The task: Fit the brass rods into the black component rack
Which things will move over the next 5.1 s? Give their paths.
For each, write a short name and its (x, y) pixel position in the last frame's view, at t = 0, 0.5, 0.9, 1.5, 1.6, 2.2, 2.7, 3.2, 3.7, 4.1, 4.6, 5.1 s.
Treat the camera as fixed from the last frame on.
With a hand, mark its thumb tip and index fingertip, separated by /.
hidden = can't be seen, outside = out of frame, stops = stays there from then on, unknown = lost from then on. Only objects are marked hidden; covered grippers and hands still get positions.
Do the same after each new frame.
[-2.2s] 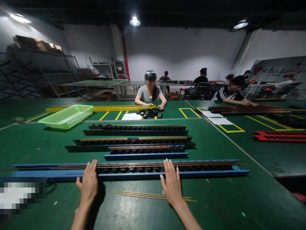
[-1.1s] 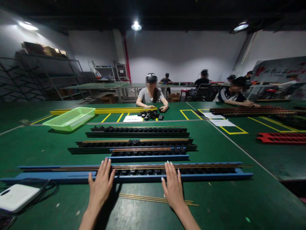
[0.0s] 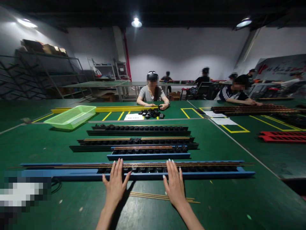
left hand: (127, 171)/(122, 160) (136, 172)/(131, 158) (136, 171)/(132, 158) (145, 175)/(140, 161) (148, 175)/(142, 161) (156, 175)/(153, 162) (159, 176)/(155, 162) (162, 176)/(159, 162) (168, 178)/(165, 164) (170, 178)/(167, 163) (164, 175)/(165, 163) (159, 173)/(159, 161)

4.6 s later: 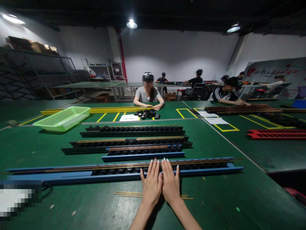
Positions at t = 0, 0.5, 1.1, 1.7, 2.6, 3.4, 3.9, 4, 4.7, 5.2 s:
right hand: (163, 174)/(162, 162) (165, 172)/(166, 159) (165, 172)/(166, 160) (167, 177)/(166, 163) (168, 178)/(166, 164) (163, 168)/(165, 156) (169, 166)/(171, 154) (173, 165)/(176, 153) (179, 162)/(181, 151) (186, 161)/(186, 151)

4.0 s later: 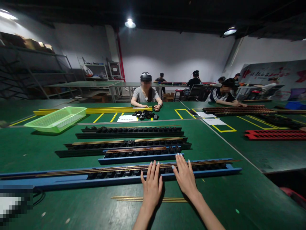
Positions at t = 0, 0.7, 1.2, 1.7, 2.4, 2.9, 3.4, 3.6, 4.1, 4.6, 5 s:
right hand: (173, 167)/(175, 155) (179, 164)/(180, 153) (186, 163)/(186, 153) (190, 162)/(189, 152) (196, 159)/(195, 150) (198, 158)/(197, 149) (201, 157)/(200, 150) (201, 157)/(200, 149) (205, 156)/(203, 148) (209, 155)/(207, 148) (212, 153)/(212, 147)

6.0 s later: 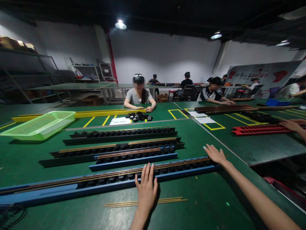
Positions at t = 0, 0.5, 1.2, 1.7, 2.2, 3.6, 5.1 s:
right hand: (206, 149)/(207, 145) (209, 149)/(209, 147) (206, 148)/(206, 144) (200, 149)/(201, 143) (194, 150)/(195, 146) (183, 153)/(182, 152) (177, 156)/(177, 151)

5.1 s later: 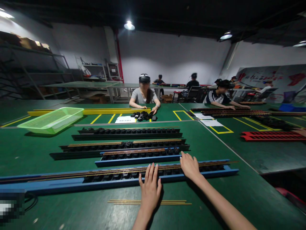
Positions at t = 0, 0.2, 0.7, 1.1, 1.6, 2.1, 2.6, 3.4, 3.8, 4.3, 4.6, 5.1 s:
right hand: (181, 158)/(181, 153) (181, 157)/(180, 149) (175, 157)/(175, 149) (171, 158)/(172, 150) (170, 158)/(168, 149) (168, 158)/(166, 149) (165, 159)/(164, 149) (164, 159)/(162, 149) stops

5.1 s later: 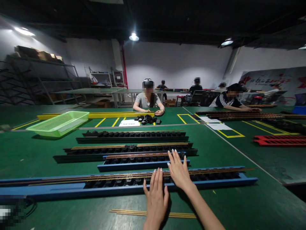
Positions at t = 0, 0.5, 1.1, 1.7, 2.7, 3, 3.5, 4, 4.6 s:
left hand: (162, 186)/(163, 171) (162, 186)/(162, 171) (161, 186)/(161, 171) (158, 164)/(155, 151) (158, 163)/(156, 150) (156, 159)/(154, 146) (151, 157)/(147, 145) (144, 157)/(140, 145) (137, 160)/(135, 147)
right hand: (170, 163)/(169, 152) (166, 164)/(164, 152) (163, 165)/(161, 153) stops

